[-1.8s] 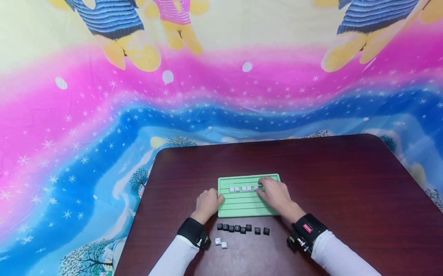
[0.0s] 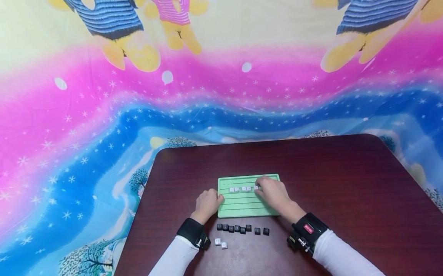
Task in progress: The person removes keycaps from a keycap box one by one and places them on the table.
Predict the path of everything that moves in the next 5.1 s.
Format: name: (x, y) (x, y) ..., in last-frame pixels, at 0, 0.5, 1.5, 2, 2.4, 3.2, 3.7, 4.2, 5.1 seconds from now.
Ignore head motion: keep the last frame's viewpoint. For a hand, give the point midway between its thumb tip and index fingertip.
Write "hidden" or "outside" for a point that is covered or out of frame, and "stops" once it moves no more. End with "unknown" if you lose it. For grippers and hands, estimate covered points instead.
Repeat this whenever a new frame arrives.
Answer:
white keycap: (256, 188) (254, 192) (246, 206) (239, 219) (235, 228) (229, 245) stops
right hand: (258, 189) (256, 194) (247, 208) (241, 221) (237, 229) (232, 247) (233, 247) (233, 239) (243, 207)

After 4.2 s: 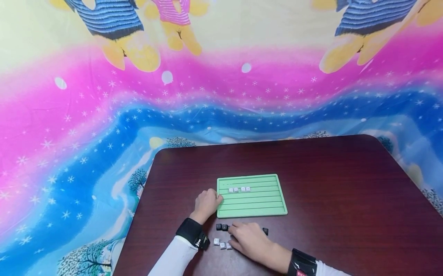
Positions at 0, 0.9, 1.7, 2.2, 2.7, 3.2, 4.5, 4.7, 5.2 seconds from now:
white keycap: (248, 189) (248, 189) (248, 189) (248, 189) (248, 189) (247, 189) (247, 189) (246, 193) (245, 198)
right hand: (233, 239) (242, 207) (248, 197) (249, 192) (249, 189) (250, 190) (249, 192) (248, 194) (247, 200)

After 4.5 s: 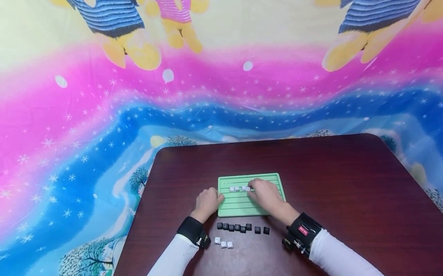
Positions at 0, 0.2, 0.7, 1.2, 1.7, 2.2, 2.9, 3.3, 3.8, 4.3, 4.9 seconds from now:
white keycap: (248, 189) (247, 192) (246, 198) (243, 205) (240, 215) (237, 226) (236, 244) (236, 247) stops
right hand: (250, 191) (249, 193) (248, 199) (246, 207) (244, 217) (241, 227) (240, 245) (241, 248) (242, 249) (241, 245) (240, 228)

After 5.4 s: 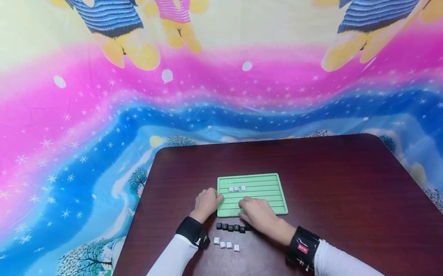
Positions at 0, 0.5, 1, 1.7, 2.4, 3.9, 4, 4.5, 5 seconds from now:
white keycap: (243, 188) (243, 188) (243, 188) (243, 189) (243, 188) (244, 198) (244, 199) (244, 207) (244, 216)
right hand: (242, 213) (244, 203) (246, 195) (246, 190) (246, 190) (246, 199) (246, 201) (248, 209) (248, 218)

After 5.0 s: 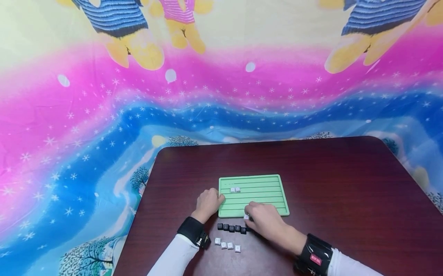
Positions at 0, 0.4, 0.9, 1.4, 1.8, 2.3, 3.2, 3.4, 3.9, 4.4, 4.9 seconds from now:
white keycap: (246, 217) (246, 226) (246, 236) (246, 242) (247, 246) stops
right hand: (249, 219) (249, 228) (249, 238) (249, 243) (250, 248) (250, 248) (244, 232) (244, 225) (246, 208) (243, 199) (241, 192)

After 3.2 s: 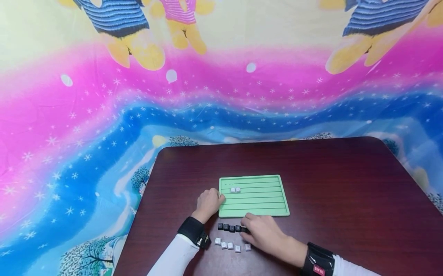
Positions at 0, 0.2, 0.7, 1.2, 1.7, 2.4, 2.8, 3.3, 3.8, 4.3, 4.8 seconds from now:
white keycap: (238, 189) (238, 189) (238, 189) (238, 189) (238, 189) (238, 189) (238, 189) (238, 189) (240, 191) (242, 195) (245, 199)
right hand: (244, 232) (244, 225) (246, 208) (243, 199) (241, 192) (241, 190) (240, 192) (242, 192) (243, 193) (245, 197) (247, 200)

